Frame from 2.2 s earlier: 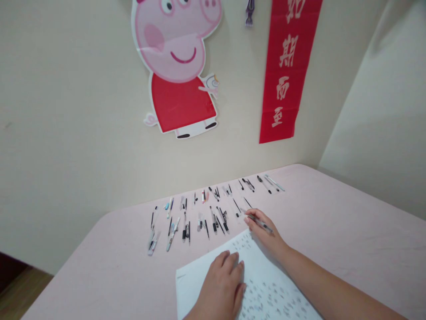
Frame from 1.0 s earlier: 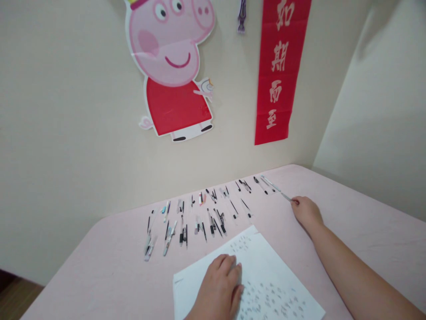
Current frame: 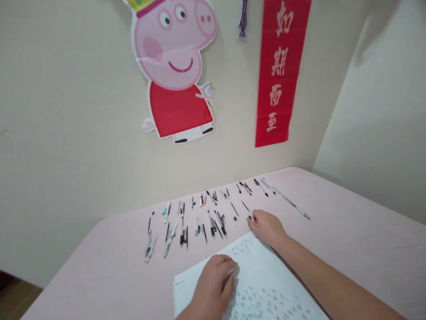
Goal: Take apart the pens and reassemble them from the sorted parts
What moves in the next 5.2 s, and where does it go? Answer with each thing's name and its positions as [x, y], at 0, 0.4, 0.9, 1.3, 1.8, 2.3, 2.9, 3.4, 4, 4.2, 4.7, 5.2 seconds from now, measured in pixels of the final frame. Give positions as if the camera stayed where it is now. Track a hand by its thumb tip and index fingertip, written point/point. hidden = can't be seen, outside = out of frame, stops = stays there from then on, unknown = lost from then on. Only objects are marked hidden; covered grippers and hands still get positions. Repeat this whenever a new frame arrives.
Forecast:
clear pen barrel: [248, 216] [248, 218] [238, 221] [221, 249] [209, 245] [209, 245] [208, 244] [193, 238] [192, 238] [193, 237] [195, 239] [197, 240]
black ink refill: [246, 206] [246, 206] [246, 206] [246, 206] [246, 206] [246, 206] [251, 207] [248, 200] [221, 236] [219, 236] [217, 240] [215, 247]
small clear pen tip: hidden hidden hidden hidden [241, 225] [255, 217] hidden hidden hidden hidden hidden hidden
left hand: [234, 275]/[241, 270] [225, 256]/[228, 260] [223, 252]/[220, 261] [218, 247]/[222, 245] [213, 243]/[216, 247] [212, 243]/[216, 248] [212, 243]/[215, 247] [200, 238]/[200, 236] [196, 237]/[196, 238] [196, 237]/[196, 238] [205, 239]/[202, 240] [209, 243]/[206, 241]
right hand: [250, 218]/[255, 222] [247, 221]/[251, 223] [245, 225]/[247, 229] [230, 254]/[231, 257] [243, 225]/[242, 227] [256, 218]/[257, 219] [262, 217]/[260, 216] [259, 213]/[253, 209] [242, 240]/[241, 245] [243, 241]/[240, 246] [240, 242]/[240, 247] [235, 262]/[228, 260]

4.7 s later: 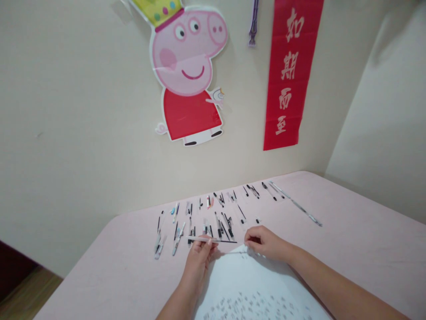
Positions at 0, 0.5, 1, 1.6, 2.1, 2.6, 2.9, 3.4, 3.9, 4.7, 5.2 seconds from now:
clear pen barrel: [203, 239] [206, 240] [212, 244] [216, 251] [211, 246] [207, 243] [207, 243] [206, 242] [208, 244] stops
black ink refill: [225, 241] [224, 247] [213, 245] [216, 251] [211, 246] hidden hidden hidden hidden hidden hidden
black pen end cap: [257, 221] [257, 221] [257, 221] [257, 221] [257, 221] [257, 220] [257, 220] [236, 243] [234, 246] stops
left hand: [213, 239]/[211, 240] [217, 243]/[215, 241] [220, 247]/[217, 245] [227, 256]/[224, 252] [223, 248]/[220, 247] [218, 244]/[216, 242] [217, 243]/[215, 242] [218, 243]/[215, 241] [222, 247]/[219, 243] stops
right hand: [248, 244]/[247, 249] [243, 264]/[236, 262] [238, 258]/[237, 250] [235, 264]/[237, 256] [237, 253]/[239, 250] [260, 222]/[256, 221] [258, 221]/[255, 221] [240, 246]/[236, 246] [236, 249]/[232, 250] [234, 250]/[233, 251] [231, 246]/[232, 251]

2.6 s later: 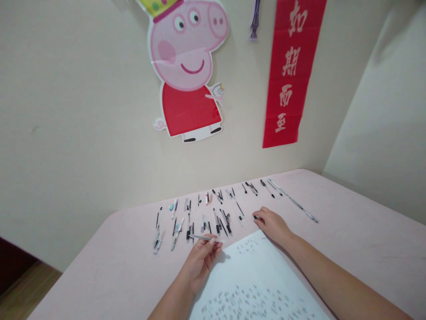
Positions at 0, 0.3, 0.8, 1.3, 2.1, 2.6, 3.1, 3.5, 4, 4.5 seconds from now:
black pen end cap: [255, 217] [255, 217] [234, 239] [231, 241] [231, 242] [229, 240] stops
right hand: [257, 218]/[254, 217] [256, 218]/[252, 218] [237, 241]/[234, 241] [233, 245]/[230, 245] [231, 245]/[230, 246] [228, 241]/[230, 246] [225, 238]/[231, 248] [228, 236]/[228, 250] [226, 242]/[230, 251] [229, 244]/[227, 245]

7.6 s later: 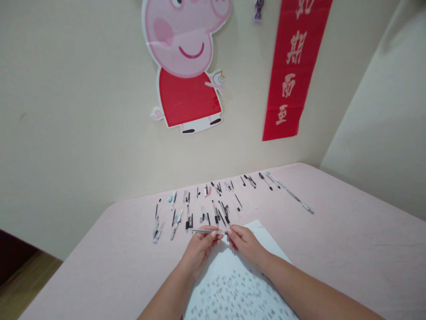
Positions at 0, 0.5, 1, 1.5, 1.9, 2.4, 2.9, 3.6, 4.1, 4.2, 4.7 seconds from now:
clear pen barrel: [206, 231] [206, 231] [206, 231] [205, 231] [205, 231] [205, 232] [206, 232] [207, 232] [212, 235] [216, 239] [224, 248]
black pen end cap: [226, 233] [226, 232] [226, 232] [225, 232] [225, 232] [225, 232] [225, 232] [226, 234] [217, 256] [217, 262] [221, 270]
left hand: [218, 232]/[217, 230] [218, 232]/[217, 229] [218, 232]/[217, 229] [218, 231]/[217, 229] [218, 232]/[217, 229] [218, 232]/[217, 230] [218, 233]/[217, 230] [218, 234]/[218, 231] [218, 231]/[222, 241] [222, 235]/[225, 246] [231, 245]/[226, 258]
right hand: [227, 229]/[230, 243] [226, 229]/[230, 243] [227, 229]/[231, 242] [227, 228]/[231, 242] [226, 231]/[230, 241] [225, 231]/[230, 243] [226, 230]/[231, 242] [226, 231]/[232, 243] [228, 235]/[219, 225] [230, 239]/[216, 225] [231, 241]/[216, 228]

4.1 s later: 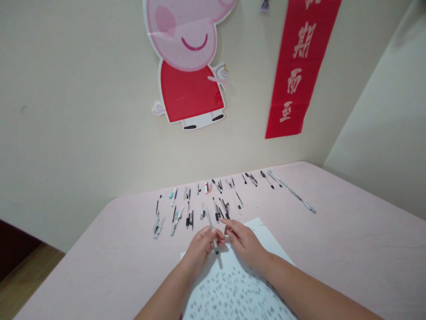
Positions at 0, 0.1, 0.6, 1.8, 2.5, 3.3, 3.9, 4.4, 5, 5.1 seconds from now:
clear pen barrel: [212, 232] [216, 236] [224, 245] [243, 224] [245, 226] [244, 228] [244, 226] [249, 218] [260, 214] [260, 215]
black pen end cap: [217, 252] [217, 258] [221, 267] [253, 214] [256, 219] [254, 221] [252, 219] [263, 213] [260, 227] [259, 227]
left hand: [218, 228]/[223, 238] [223, 232]/[225, 244] [232, 242]/[226, 255] [228, 247]/[235, 253] [228, 246]/[237, 243] [228, 246]/[236, 245] [227, 246]/[235, 245] [227, 246]/[235, 244] [224, 247]/[232, 249] [224, 248]/[231, 248]
right hand: [229, 233]/[219, 223] [230, 236]/[217, 223] [231, 238]/[216, 225] [235, 235]/[233, 235] [238, 235]/[235, 237] [238, 236]/[234, 239] [239, 236]/[236, 238] [236, 224]/[235, 225] [252, 205]/[248, 201] [252, 206]/[248, 202]

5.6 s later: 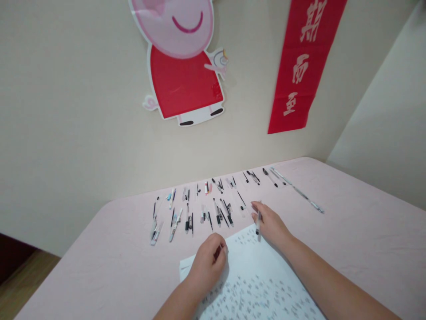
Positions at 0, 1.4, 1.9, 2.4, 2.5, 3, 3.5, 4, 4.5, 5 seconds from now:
clear pen barrel: [259, 218] [252, 245] [256, 233] [250, 230] [251, 230] [249, 231] [246, 233] [244, 230] stops
black pen end cap: [257, 232] [265, 260] [275, 238] [267, 232] [268, 232] [267, 228] [264, 228] [259, 221] stops
small clear pen tip: [254, 216] hidden hidden [220, 239] [220, 239] [222, 239] [221, 241] [224, 241] stops
left hand: [222, 250]/[227, 253] [222, 243]/[222, 242] [222, 242]/[222, 239] [222, 239]/[223, 235] [221, 240]/[222, 235] [221, 244]/[222, 241] [222, 246]/[225, 244] [225, 245]/[228, 246] [224, 246]/[229, 246] [227, 246]/[231, 248]
right hand: [254, 214]/[250, 204] [232, 243]/[224, 233] [239, 226]/[231, 228] [238, 231]/[234, 233] [238, 231]/[234, 232] [238, 233]/[235, 234] [236, 237]/[235, 240] [233, 234]/[233, 238] stops

